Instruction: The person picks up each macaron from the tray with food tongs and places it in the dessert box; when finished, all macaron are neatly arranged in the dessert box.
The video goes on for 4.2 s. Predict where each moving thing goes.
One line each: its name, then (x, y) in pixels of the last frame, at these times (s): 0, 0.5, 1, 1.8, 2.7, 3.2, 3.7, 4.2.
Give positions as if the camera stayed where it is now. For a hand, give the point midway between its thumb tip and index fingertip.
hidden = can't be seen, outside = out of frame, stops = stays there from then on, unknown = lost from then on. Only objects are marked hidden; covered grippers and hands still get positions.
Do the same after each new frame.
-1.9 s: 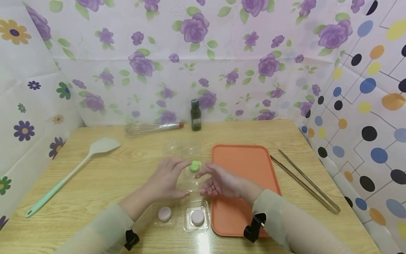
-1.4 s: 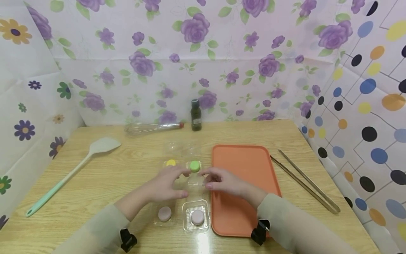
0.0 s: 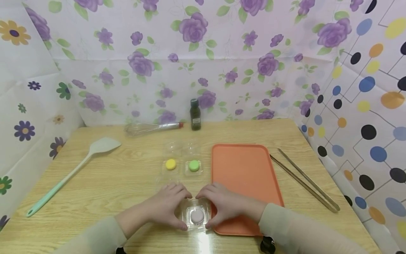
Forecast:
left hand: (189, 210) (187, 210) (187, 209) (186, 205) (181, 202) (186, 205) (178, 193) (153, 182)
right hand: (199, 209) (199, 207) (198, 206) (197, 201) (192, 201) (197, 205) (191, 189) (175, 180)

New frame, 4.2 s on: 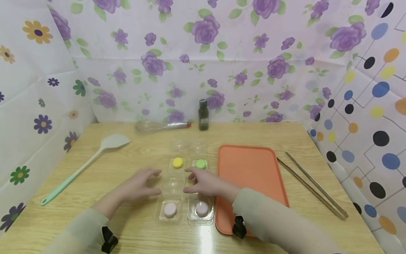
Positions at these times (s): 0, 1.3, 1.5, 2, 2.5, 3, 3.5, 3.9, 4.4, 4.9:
clear plastic dessert box lid: (173, 186) (176, 179) (177, 178) (176, 179) (176, 179) (175, 181) (171, 189) (169, 204) (169, 208) (170, 208)
left hand: (161, 179) (166, 173) (166, 172) (167, 173) (169, 176) (169, 178) (168, 186) (164, 201) (165, 206) (167, 203)
right hand: (182, 178) (183, 168) (184, 164) (181, 169) (181, 171) (180, 180) (177, 187) (173, 201) (174, 205) (175, 205)

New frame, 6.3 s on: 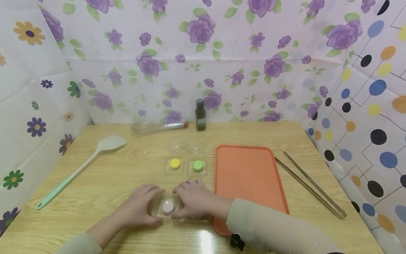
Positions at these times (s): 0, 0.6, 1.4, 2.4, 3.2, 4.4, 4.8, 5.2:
left hand: (163, 203) (163, 201) (172, 163) (187, 146) (188, 146) (194, 144) (191, 140) (191, 141)
right hand: (172, 203) (172, 202) (195, 156) (200, 144) (201, 145) (205, 147) (207, 134) (202, 137)

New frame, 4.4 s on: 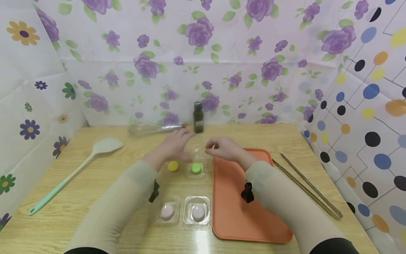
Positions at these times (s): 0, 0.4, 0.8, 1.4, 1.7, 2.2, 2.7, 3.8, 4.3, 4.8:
clear plastic dessert box lid: (197, 150) (197, 146) (196, 147) (197, 151) (196, 155) (196, 164) (195, 166) stops
left hand: (192, 146) (189, 142) (190, 143) (190, 147) (190, 153) (189, 160) unknown
right hand: (204, 149) (205, 136) (200, 139) (199, 147) (199, 153) (197, 162) (196, 165) (198, 165) (192, 151) (181, 146)

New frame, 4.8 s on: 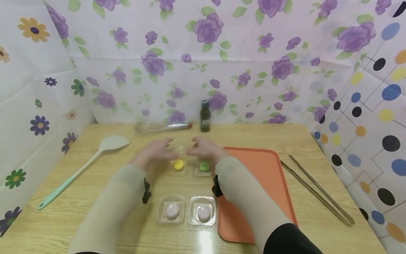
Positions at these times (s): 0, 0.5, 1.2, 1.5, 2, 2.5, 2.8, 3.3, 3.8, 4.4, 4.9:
clear plastic dessert box lid: (181, 150) (181, 146) (184, 150) (184, 152) (182, 151) (183, 151) (184, 152) (182, 148) (180, 154) (179, 161) (178, 164)
left hand: (175, 146) (176, 145) (177, 145) (179, 146) (179, 146) (180, 145) (181, 148) (177, 144) (176, 152) (173, 159) (173, 162)
right hand: (187, 145) (185, 143) (191, 148) (191, 150) (191, 146) (192, 142) (192, 143) (186, 146) (184, 152) (181, 161) (181, 164)

